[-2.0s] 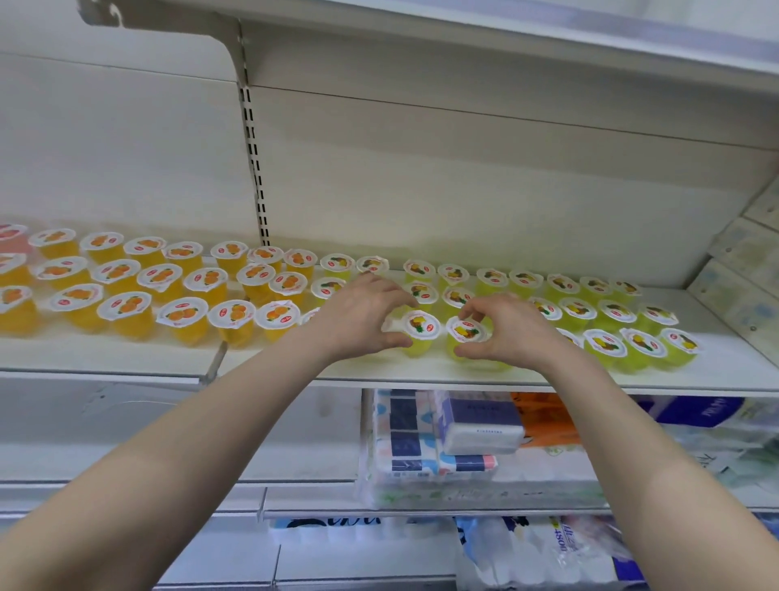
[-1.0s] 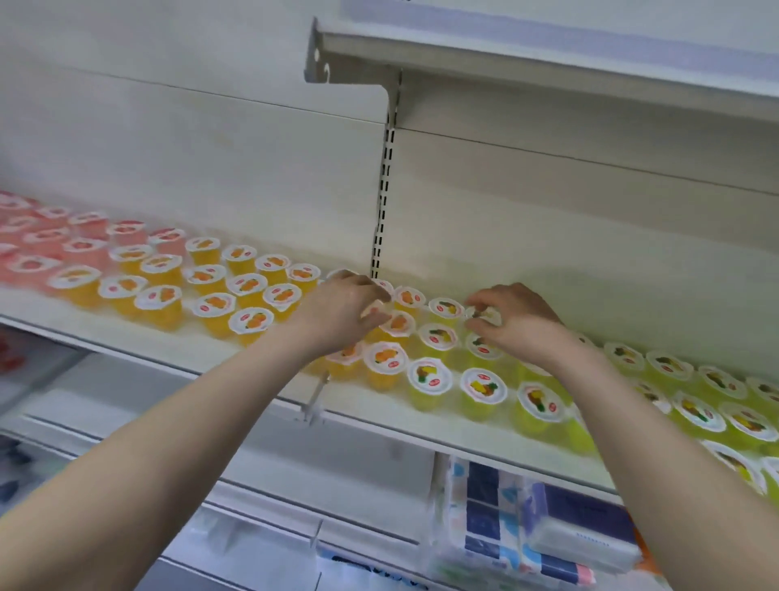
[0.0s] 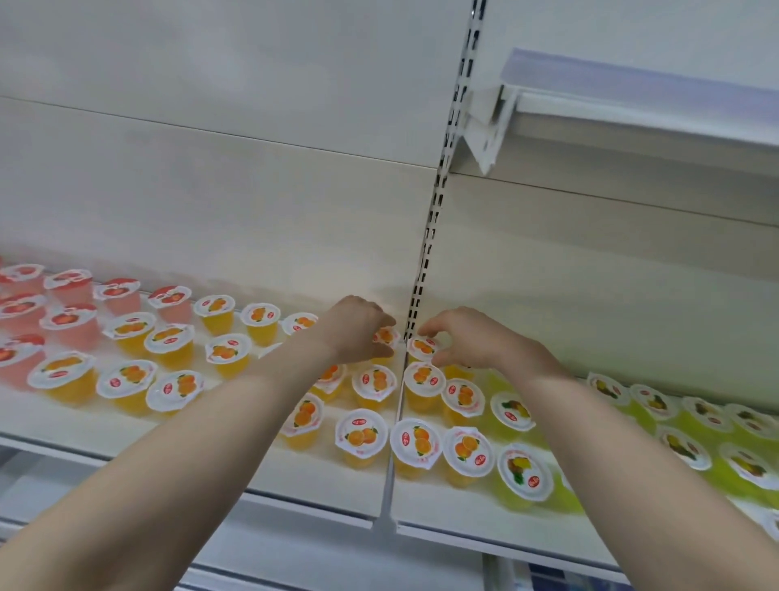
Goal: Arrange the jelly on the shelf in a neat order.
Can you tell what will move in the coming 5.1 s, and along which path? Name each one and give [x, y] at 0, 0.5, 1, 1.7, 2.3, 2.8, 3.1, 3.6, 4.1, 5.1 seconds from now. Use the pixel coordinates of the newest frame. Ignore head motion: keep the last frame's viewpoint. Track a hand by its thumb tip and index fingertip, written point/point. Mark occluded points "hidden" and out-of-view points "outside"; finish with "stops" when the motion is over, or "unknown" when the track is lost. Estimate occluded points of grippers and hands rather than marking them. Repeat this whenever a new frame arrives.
left hand: [393, 346]/[395, 317] [443, 350]/[433, 333] [440, 350]/[432, 329] [432, 403]/[440, 362] [442, 473]/[431, 413] [422, 476]/[424, 391] [337, 470]/[345, 394] [309, 439]/[334, 392] [358, 464]/[372, 403] [401, 463]/[409, 424]
right hand: [431, 359]/[419, 329] [455, 369]/[452, 341] [460, 365]/[462, 340] [463, 415]/[463, 377] [466, 465]/[460, 420] [454, 480]/[450, 423] [382, 466]/[387, 402] [346, 455]/[362, 421] [380, 472]/[401, 427] [457, 471]/[458, 429]

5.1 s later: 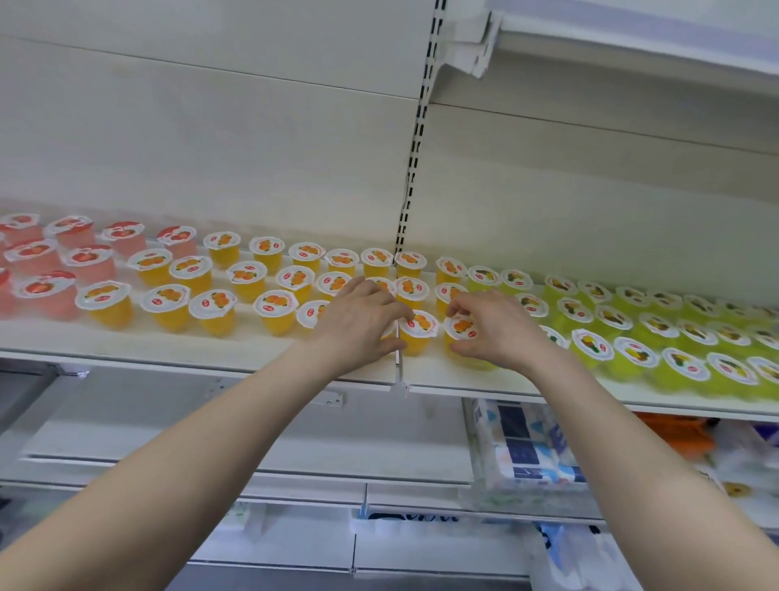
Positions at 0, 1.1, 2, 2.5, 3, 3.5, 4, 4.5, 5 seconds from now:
left hand: [409, 340]/[412, 313] [299, 253]/[302, 237] [310, 255]/[312, 233] [339, 258]/[341, 239] [317, 265]/[320, 253] [306, 280]/[306, 262] [327, 281]/[331, 275] [331, 298]/[330, 288] [330, 340]/[330, 289]
right hand: [451, 344]/[449, 316] [365, 258]/[363, 238] [321, 258]/[337, 239] [364, 265]/[371, 241] [349, 284]/[352, 269] [323, 287]/[341, 282] [369, 299]/[380, 274] [363, 291]/[372, 274] [361, 338]/[375, 313]

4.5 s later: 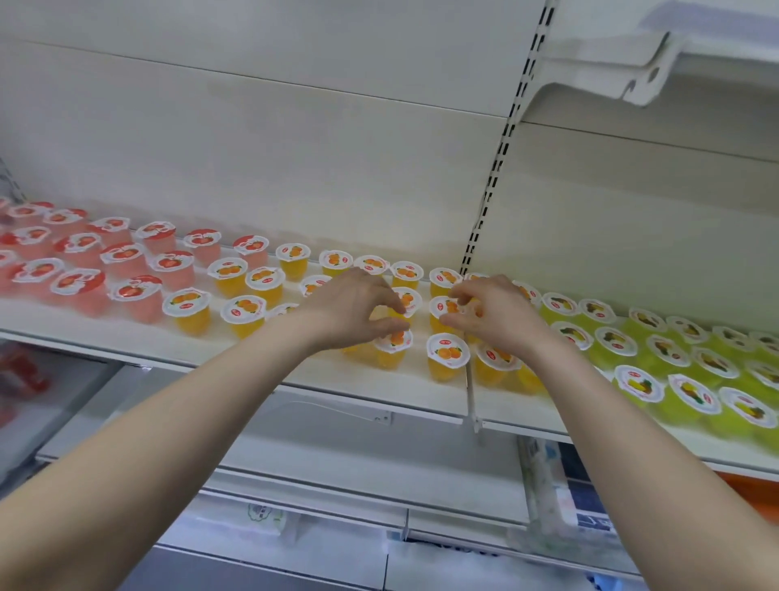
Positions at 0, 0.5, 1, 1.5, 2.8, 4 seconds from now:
orange jelly cup: hidden [290, 324] [349, 326] [343, 335] hidden [363, 346]
orange jelly cup: [243, 313] [243, 313] [296, 321] [293, 327] [293, 327] [298, 334]
left hand: [409, 322]/[405, 310] [404, 366]/[405, 311] [303, 345]/[308, 302] [296, 348]/[306, 305] [233, 334]/[252, 293] [303, 252]/[305, 232]
right hand: [440, 315]/[447, 297] [437, 366]/[449, 340] [342, 335]/[357, 302] [328, 346]/[344, 322] [255, 329]/[288, 297] [324, 264]/[343, 245]

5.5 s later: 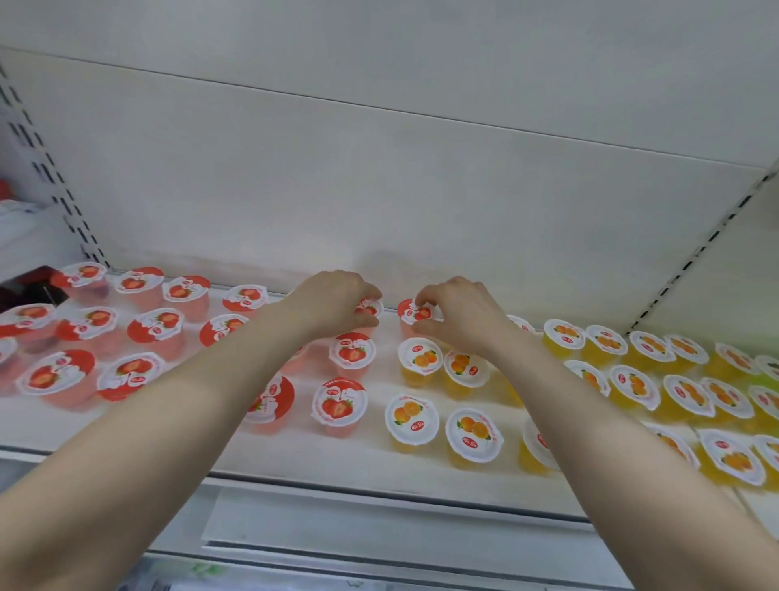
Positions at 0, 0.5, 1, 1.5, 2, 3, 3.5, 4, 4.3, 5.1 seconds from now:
pink jelly cup: [340, 406] [340, 406] [340, 406] [340, 406] [338, 406] [339, 415] [343, 410] hidden hidden [373, 414]
pink jelly cup: hidden hidden hidden hidden outside outside outside [16, 472] [82, 437] [197, 396]
left hand: [378, 318]/[379, 295] [372, 341]/[371, 315] [364, 365]/[358, 344] [352, 387]/[358, 356] [343, 428]/[356, 373] [285, 427]/[270, 376] [274, 427]/[265, 386] [212, 409]/[208, 374] [197, 408]/[200, 384] [196, 334]/[205, 306]
right hand: [410, 318]/[416, 302] [410, 356]/[419, 331] [396, 364]/[412, 346] [404, 382]/[414, 374] [384, 443]/[404, 389] [372, 434]/[383, 386] [318, 424]/[337, 390] [246, 427]/[273, 375] [244, 419]/[270, 390] [267, 347]/[294, 328]

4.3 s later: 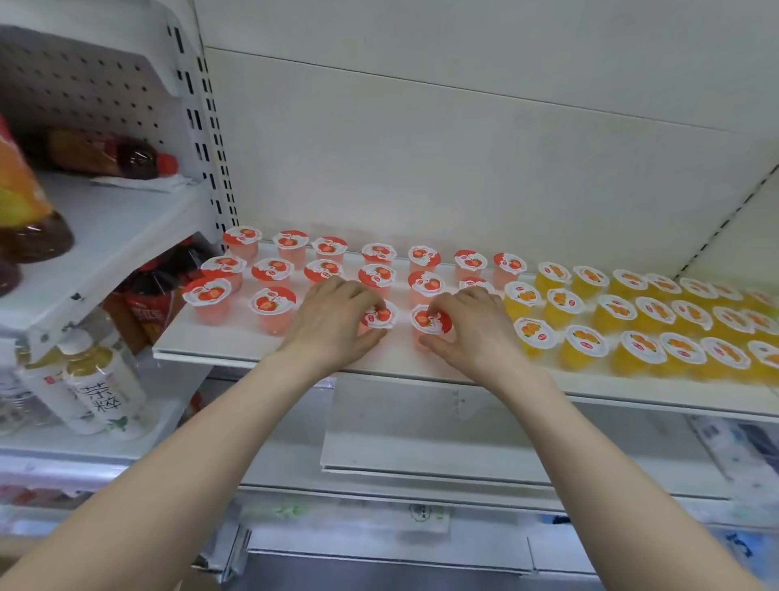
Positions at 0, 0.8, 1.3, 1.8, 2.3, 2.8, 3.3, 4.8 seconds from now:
pink jelly cup: [291, 244] [291, 244] [291, 244] [291, 244] [291, 244] [297, 238] [290, 238] [267, 236]
pink jelly cup: [329, 249] [329, 249] [329, 249] [329, 247] [329, 246] [329, 244] [327, 241] [295, 241]
left hand: [383, 326]/[378, 310] [380, 270]/[371, 253] [383, 281]/[372, 273] [388, 250]/[373, 241] [390, 253]/[372, 249] [301, 239]/[302, 223] [296, 240]/[298, 227] [229, 309]/[246, 260]
right hand: [421, 332]/[432, 314] [426, 282]/[436, 271] [415, 282]/[427, 274] [413, 257]/[423, 245] [414, 256]/[422, 247] [327, 238]/[339, 224] [321, 241]/[332, 234] [269, 316]/[291, 280]

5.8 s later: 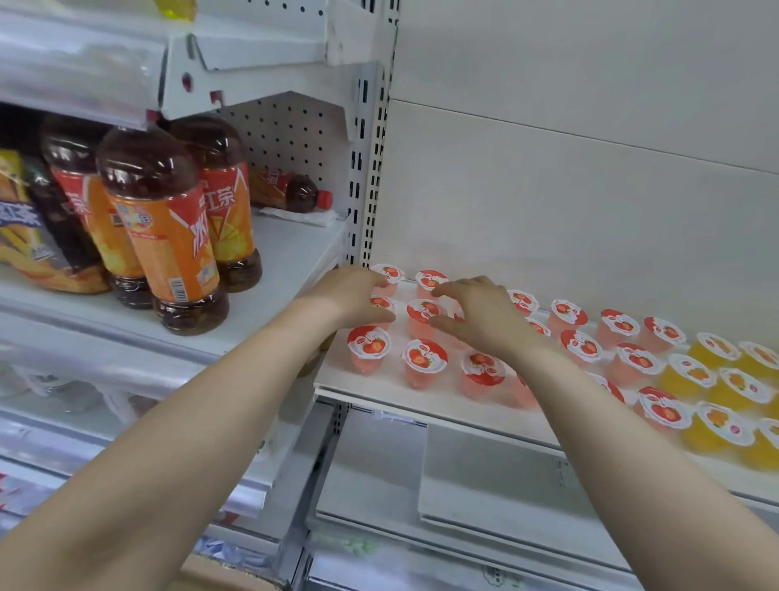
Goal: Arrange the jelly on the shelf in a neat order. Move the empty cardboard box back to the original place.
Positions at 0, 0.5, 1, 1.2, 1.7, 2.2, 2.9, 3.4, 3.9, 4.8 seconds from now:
left hand: [396, 312]/[389, 281] [392, 283]/[388, 262] [397, 272]/[391, 258] [396, 270]/[390, 257] [415, 286]/[415, 263] [367, 490]/[353, 438] outside outside outside unknown
right hand: [427, 315]/[432, 292] [435, 295]/[437, 278] [431, 280]/[435, 276] [430, 282]/[434, 276] [463, 304]/[463, 276] [478, 485]/[467, 425] outside [175, 570]/[159, 529] outside unknown

